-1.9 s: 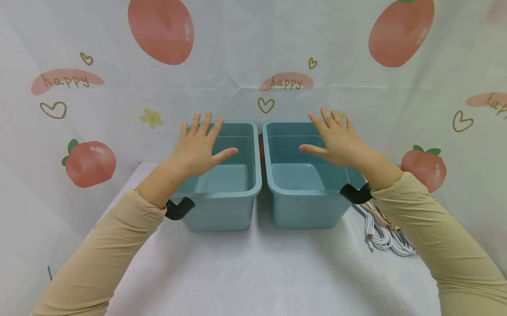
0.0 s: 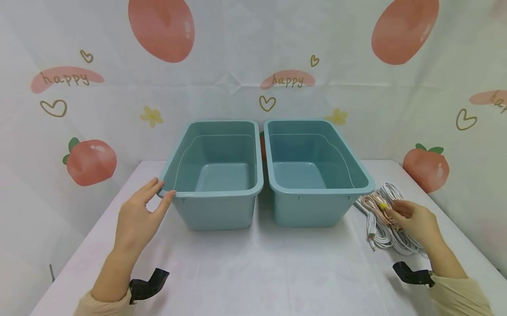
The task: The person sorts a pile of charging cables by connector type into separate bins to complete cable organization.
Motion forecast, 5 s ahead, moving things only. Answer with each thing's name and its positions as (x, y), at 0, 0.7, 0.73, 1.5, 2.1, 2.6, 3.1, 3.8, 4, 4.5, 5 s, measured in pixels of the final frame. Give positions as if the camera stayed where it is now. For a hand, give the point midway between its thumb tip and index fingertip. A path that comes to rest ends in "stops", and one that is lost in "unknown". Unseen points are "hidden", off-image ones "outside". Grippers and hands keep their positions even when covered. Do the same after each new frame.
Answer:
pink coiled cable with yellow tie: (383, 206) (384, 206) (383, 206) (389, 187) (391, 164) (381, 152) (356, 143) (317, 138) (309, 137) (285, 137) (268, 133)
right hand: (390, 208) (392, 213) (392, 213) (399, 194) (406, 170) (394, 159) (367, 150) (328, 143) (319, 142) (296, 139) (276, 135)

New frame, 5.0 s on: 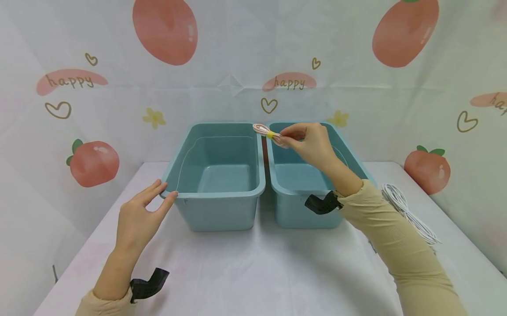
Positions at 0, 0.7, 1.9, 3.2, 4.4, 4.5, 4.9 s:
pink coiled cable with yellow tie: (270, 134) (249, 127) (235, 124) (233, 134) (248, 183) stops
right hand: (278, 136) (255, 128) (238, 124) (236, 134) (234, 127) (234, 125) (241, 123)

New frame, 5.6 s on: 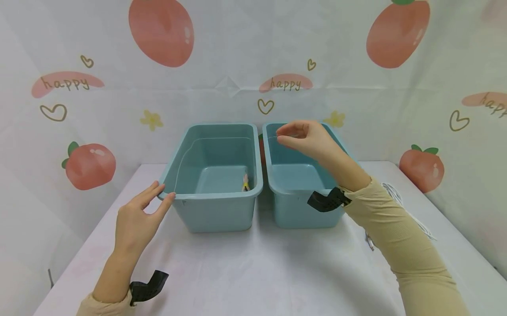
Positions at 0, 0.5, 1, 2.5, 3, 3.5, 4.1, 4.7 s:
pink coiled cable: (375, 209) (375, 209) (375, 209) (375, 209) (372, 207) (374, 207) (375, 204) (386, 189)
right hand: (276, 136) (318, 148) (360, 159) (379, 214) (379, 215) (380, 214) (381, 209) (390, 196)

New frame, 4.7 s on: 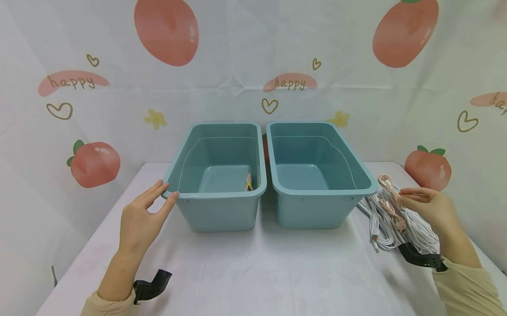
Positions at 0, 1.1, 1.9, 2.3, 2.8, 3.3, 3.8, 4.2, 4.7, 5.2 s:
pink coiled cable: (392, 190) (383, 158) (358, 142) (341, 136) (320, 131) (292, 131) (266, 132) (252, 129) (243, 127) (235, 125)
right hand: (395, 197) (395, 168) (367, 149) (352, 142) (331, 136) (302, 135) (275, 137) (260, 134) (248, 131) (241, 127)

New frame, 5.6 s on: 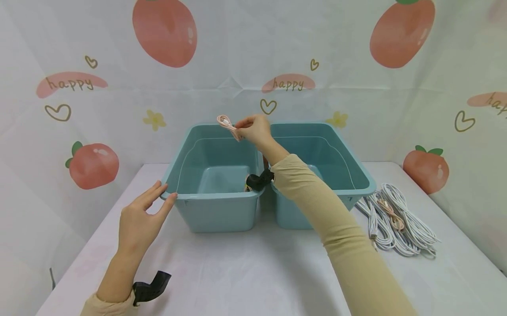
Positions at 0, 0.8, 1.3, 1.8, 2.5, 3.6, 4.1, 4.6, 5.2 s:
pink coiled cable: (229, 126) (226, 130) (227, 132) (230, 177) stops
right hand: (232, 129) (228, 131) (228, 133) (231, 129) (235, 123) (271, 129) (291, 145) (312, 158) (353, 165)

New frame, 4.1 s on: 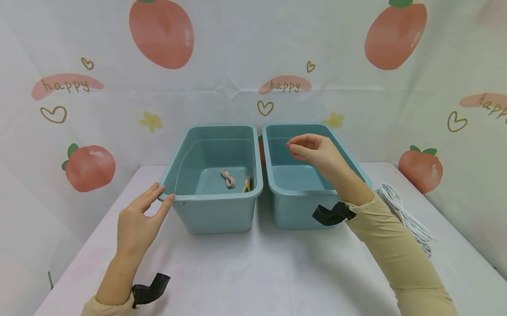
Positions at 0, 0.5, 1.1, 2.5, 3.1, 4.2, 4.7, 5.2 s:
rose-gold coiled cable: (386, 212) (386, 212) (386, 212) (386, 212) (387, 213) (388, 207) (390, 199) (389, 188)
right hand: (288, 146) (309, 159) (349, 165) (394, 206) (393, 215) (395, 211) (392, 201) (393, 190)

